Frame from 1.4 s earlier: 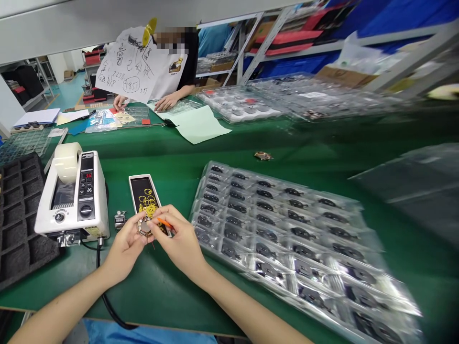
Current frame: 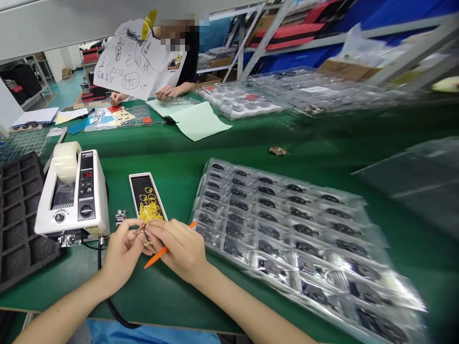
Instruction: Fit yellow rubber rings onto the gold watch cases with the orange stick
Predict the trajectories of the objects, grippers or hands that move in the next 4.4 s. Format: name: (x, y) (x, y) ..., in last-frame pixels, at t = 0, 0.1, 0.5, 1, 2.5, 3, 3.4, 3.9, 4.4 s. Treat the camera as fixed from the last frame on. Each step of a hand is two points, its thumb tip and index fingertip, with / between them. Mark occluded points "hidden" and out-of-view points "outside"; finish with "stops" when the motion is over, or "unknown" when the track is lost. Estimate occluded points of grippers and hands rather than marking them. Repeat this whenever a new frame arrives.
orange stick: (170, 246) (170, 246) (169, 245) (168, 244) (172, 234) (178, 238) (172, 237) (168, 246) (168, 246)
gold watch case: (144, 236) (145, 236) (145, 239) (145, 236) (144, 231) (148, 228) (146, 229) (148, 249) (146, 247)
round watch case back: hidden hidden hidden hidden hidden (147, 231) (146, 232) (150, 253) (148, 250)
piece of clear tape: hidden hidden hidden hidden hidden (68, 247) (98, 255) (153, 269) (148, 253)
left hand: (150, 233)/(145, 226) (151, 233)/(144, 226) (151, 238)/(146, 229) (150, 235)/(145, 229) (140, 230)/(148, 229) (70, 248)/(88, 246) (85, 240)/(90, 249) (146, 252)/(144, 267) (141, 244)/(142, 261)
right hand: (153, 231)/(146, 230) (153, 233)/(146, 232) (152, 234)/(145, 236) (151, 233)/(147, 236) (148, 228)/(157, 250) (149, 237)/(154, 247) (154, 238)/(152, 245) (161, 252)/(160, 260) (161, 249)/(162, 257)

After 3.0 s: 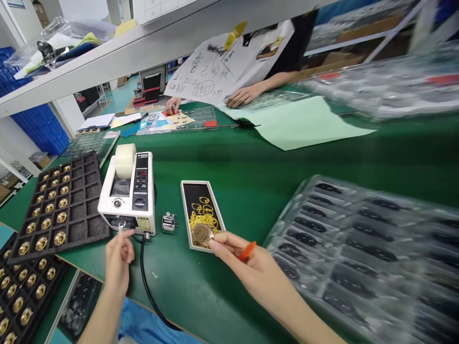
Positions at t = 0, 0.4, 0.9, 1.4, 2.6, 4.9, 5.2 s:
orange stick: (246, 252) (238, 248) (232, 253) (231, 254) (233, 295) (257, 156) (238, 179)
gold watch case: (203, 235) (201, 234) (202, 253) (199, 251) hidden (227, 177) (229, 181)
gold watch case: (60, 238) (60, 238) (60, 238) (60, 238) (60, 238) (98, 257) (206, 247)
round watch case back: (203, 235) (203, 235) (207, 254) (205, 252) hidden hidden hidden
piece of clear tape: (120, 227) (148, 241) (208, 270) (205, 254) hidden hidden hidden
left hand: (123, 228)/(136, 233) (139, 224)/(142, 233) (203, 252)/(198, 266) (197, 243)/(194, 261) (204, 300)/(223, 277) (113, 247)/(117, 235) (213, 249)/(211, 233)
right hand: (206, 240)/(210, 254) (214, 241)/(209, 251) (223, 254)/(217, 266) (223, 252)/(222, 265) (198, 279)/(196, 294) (235, 161)/(240, 160) (233, 180)/(236, 177)

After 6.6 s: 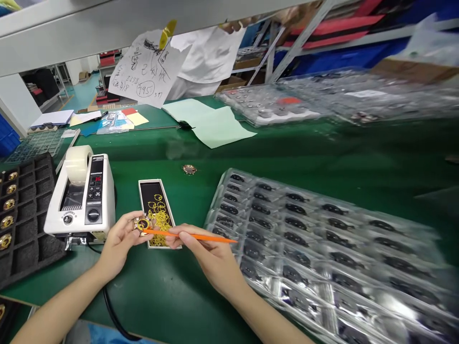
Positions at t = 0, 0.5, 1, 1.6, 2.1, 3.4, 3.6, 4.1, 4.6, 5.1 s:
orange stick: (190, 236) (192, 280) (176, 268) (212, 260) (169, 249) (201, 244) (189, 233) (225, 230) (308, 211) (304, 219)
gold watch case: (143, 225) (144, 224) (149, 230) (146, 242) (152, 240) (145, 229) (141, 228) (147, 233) stops
left hand: (143, 228)/(144, 212) (145, 227)/(144, 212) (151, 232)/(151, 217) (159, 245)/(148, 238) (158, 253)/(157, 230) (150, 239)/(147, 220) (149, 235)/(142, 218) (150, 233)/(148, 222) (150, 235)/(149, 224) (152, 237)/(151, 225)
right hand: (181, 234)/(166, 234) (176, 268)/(157, 263) (169, 258)/(150, 249) (198, 248)/(177, 238) (162, 239)/(158, 242) (171, 234)/(177, 245) (175, 226)/(182, 238) (208, 220)/(198, 221) (304, 219)/(303, 224) (299, 226)/(316, 233)

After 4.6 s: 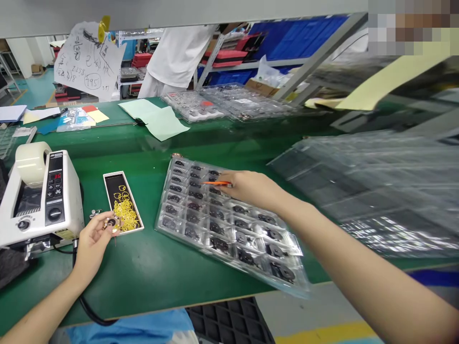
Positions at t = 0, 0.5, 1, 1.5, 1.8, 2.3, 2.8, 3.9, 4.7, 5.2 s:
orange stick: (219, 183) (218, 189) (214, 190) (146, 214) (134, 214) (133, 218) (131, 218) (136, 239) (145, 225) (136, 246)
gold watch case: (112, 223) (113, 225) (114, 225) (115, 224) (116, 224) (117, 225) (115, 228) (115, 232) (119, 238) (111, 240)
round watch case back: hidden hidden hidden (126, 223) (117, 224) (117, 225) (115, 228) hidden hidden hidden
left hand: (115, 224)/(114, 215) (117, 226)/(116, 216) (117, 228)/(117, 216) (120, 234)/(118, 214) (123, 234)/(121, 213) (122, 232)/(121, 215) (121, 227)/(118, 221) (122, 231)/(119, 223) (122, 228)/(114, 231) (126, 239)/(112, 244)
right hand: (218, 189)/(217, 193) (216, 195)/(225, 198) (216, 196)/(227, 200) (128, 219)/(132, 225) (116, 223)/(121, 226) (120, 222)/(122, 228) (119, 222)/(126, 229) (124, 229)/(114, 231) (126, 222)/(124, 227) (118, 237)/(131, 252)

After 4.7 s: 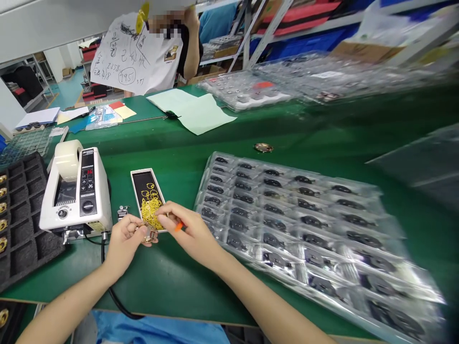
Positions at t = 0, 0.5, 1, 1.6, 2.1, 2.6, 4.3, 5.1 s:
orange stick: (179, 226) (168, 246) (175, 240) (180, 233) (168, 232) (170, 234) hidden (186, 194)
gold watch case: (148, 235) (152, 241) (151, 245) (142, 241) (150, 252) (164, 254) hidden (188, 146)
gold watch case: (1, 245) (1, 245) (1, 245) (1, 245) (1, 245) (1, 245) (1, 245) (139, 234)
round watch case back: hidden hidden hidden (146, 233) (148, 243) (159, 248) hidden (188, 146)
piece of clear tape: hidden hidden hidden (69, 246) (129, 247) (151, 246) hidden hidden
left hand: (153, 226)/(144, 228) (157, 238)/(141, 240) (142, 231)/(153, 223) (62, 244)/(69, 252) (121, 230)/(116, 247) (154, 230)/(142, 244) outside (138, 232)/(135, 218)
right hand: (157, 220)/(154, 225) (149, 234)/(162, 251) (151, 227)/(158, 244) (156, 225)/(161, 235) (158, 231)/(155, 238) (163, 238)/(164, 246) unknown

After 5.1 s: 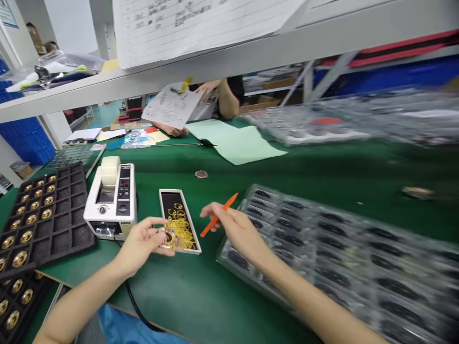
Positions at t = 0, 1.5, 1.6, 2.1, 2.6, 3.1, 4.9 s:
orange stick: (219, 214) (201, 263) (197, 260) (249, 248) (191, 247) (193, 250) hidden
gold watch case: (169, 238) (173, 229) (172, 228) (172, 241) (173, 236) (178, 242) (168, 230)
left hand: (170, 232)/(166, 225) (179, 229)/(177, 218) (177, 228)/(175, 218) (185, 248)/(179, 240) (180, 247)/(179, 228) (179, 253)/(187, 233) (177, 239)/(171, 223)
right hand: (209, 203)/(202, 220) (192, 254)/(175, 244) (192, 255)/(174, 246) (232, 235)/(212, 234) (185, 237)/(178, 238) (186, 239)/(181, 244) unknown

